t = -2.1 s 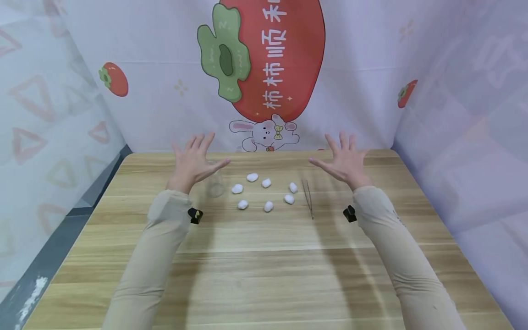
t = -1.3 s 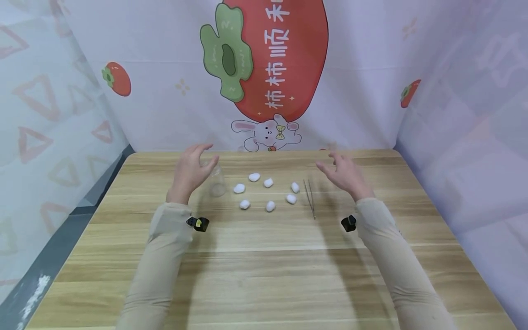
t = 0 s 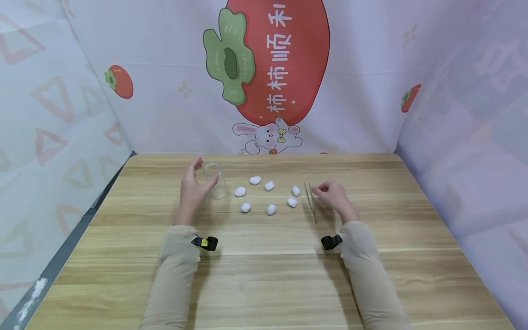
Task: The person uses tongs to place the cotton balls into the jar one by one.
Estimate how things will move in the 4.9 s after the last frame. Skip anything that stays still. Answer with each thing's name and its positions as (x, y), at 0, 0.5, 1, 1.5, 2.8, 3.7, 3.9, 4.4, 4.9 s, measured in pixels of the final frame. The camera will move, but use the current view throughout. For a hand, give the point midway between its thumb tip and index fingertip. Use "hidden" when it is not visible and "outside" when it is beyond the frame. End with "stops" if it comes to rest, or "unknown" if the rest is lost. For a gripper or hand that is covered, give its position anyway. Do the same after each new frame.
left hand: (208, 167) (210, 172) (213, 177) stops
right hand: (315, 191) (311, 197) (311, 200) (311, 204) (311, 207) (310, 204) (311, 204) (314, 200) (314, 197)

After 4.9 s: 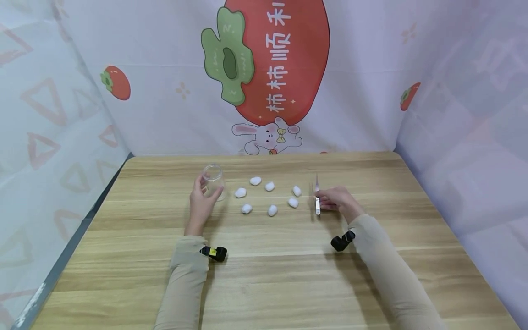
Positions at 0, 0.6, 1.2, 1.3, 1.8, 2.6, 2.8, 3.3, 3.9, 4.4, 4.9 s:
right hand: (316, 197) (311, 190) (308, 188) (309, 188) (311, 188) (315, 189) (314, 189) (314, 190) (317, 195) (317, 198) (316, 201)

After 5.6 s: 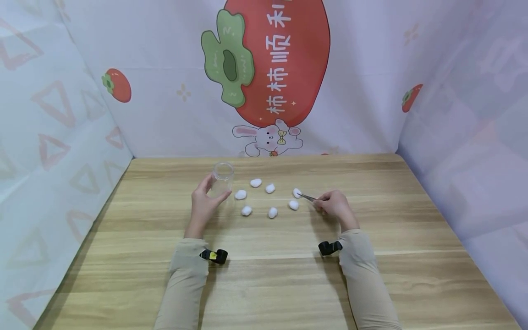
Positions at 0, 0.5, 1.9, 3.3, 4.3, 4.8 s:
clear plastic jar: (222, 181) (222, 181) (225, 181) (235, 183) stops
metal tweezers: (314, 200) (314, 200) (312, 196) (298, 189) (289, 185) (282, 183)
white cotton ball: (297, 192) (297, 192) (294, 189) (279, 177) (268, 174) (261, 175)
left hand: (222, 182) (223, 182) (227, 183) (235, 185) stops
right hand: (315, 205) (316, 205) (314, 200) (301, 194) (293, 189) (288, 189)

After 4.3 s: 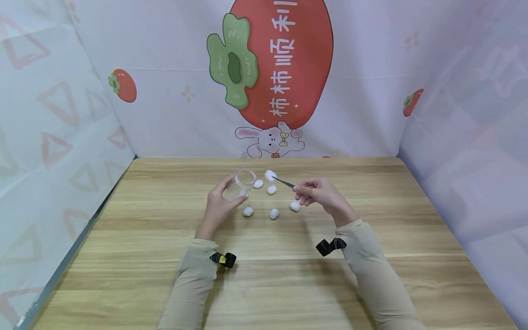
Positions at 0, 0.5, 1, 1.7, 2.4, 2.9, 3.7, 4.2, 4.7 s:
metal tweezers: (291, 186) (285, 185) (279, 182) (274, 183) (272, 183) (272, 184) (275, 188) (278, 188) (280, 191)
white cotton ball: (271, 175) (263, 176) (258, 174) (252, 175) (251, 176) (250, 181) (238, 194) stops
right hand: (295, 191) (290, 190) (285, 187) (279, 188) (277, 188) (276, 189) (281, 193) (283, 193) (285, 196)

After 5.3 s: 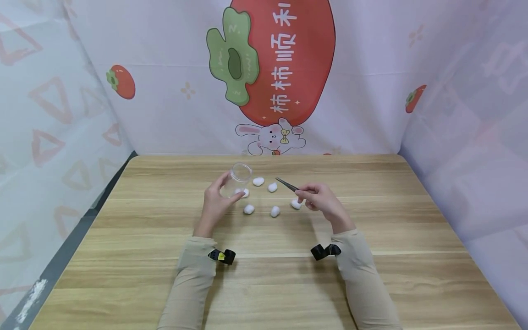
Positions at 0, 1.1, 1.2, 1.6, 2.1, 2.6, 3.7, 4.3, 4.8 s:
metal tweezers: (294, 189) (304, 189) (305, 190) (307, 191) (310, 195) (312, 198) (315, 205) stops
right hand: (297, 194) (308, 194) (309, 194) (312, 196) (313, 200) (316, 203) (317, 211) stops

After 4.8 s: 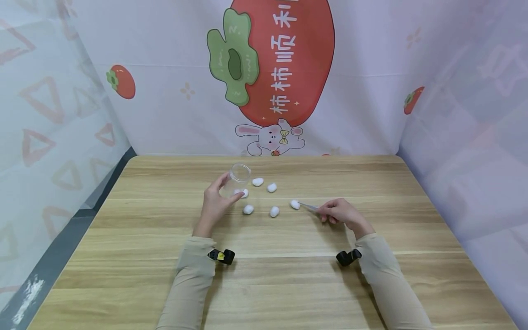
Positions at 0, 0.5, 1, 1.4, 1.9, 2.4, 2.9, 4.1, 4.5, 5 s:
metal tweezers: (314, 209) (314, 211) (314, 212) (314, 211) (313, 210) (313, 206) (312, 203) (309, 198) (308, 194) (305, 192)
white cotton ball: (295, 204) (295, 204) (295, 204) (295, 205) (294, 204) (294, 200) (293, 198) (289, 190) (287, 187) (284, 184)
right hand: (319, 214) (318, 216) (318, 215) (318, 215) (318, 215) (317, 212) (317, 209) (314, 203) (313, 200) (310, 197)

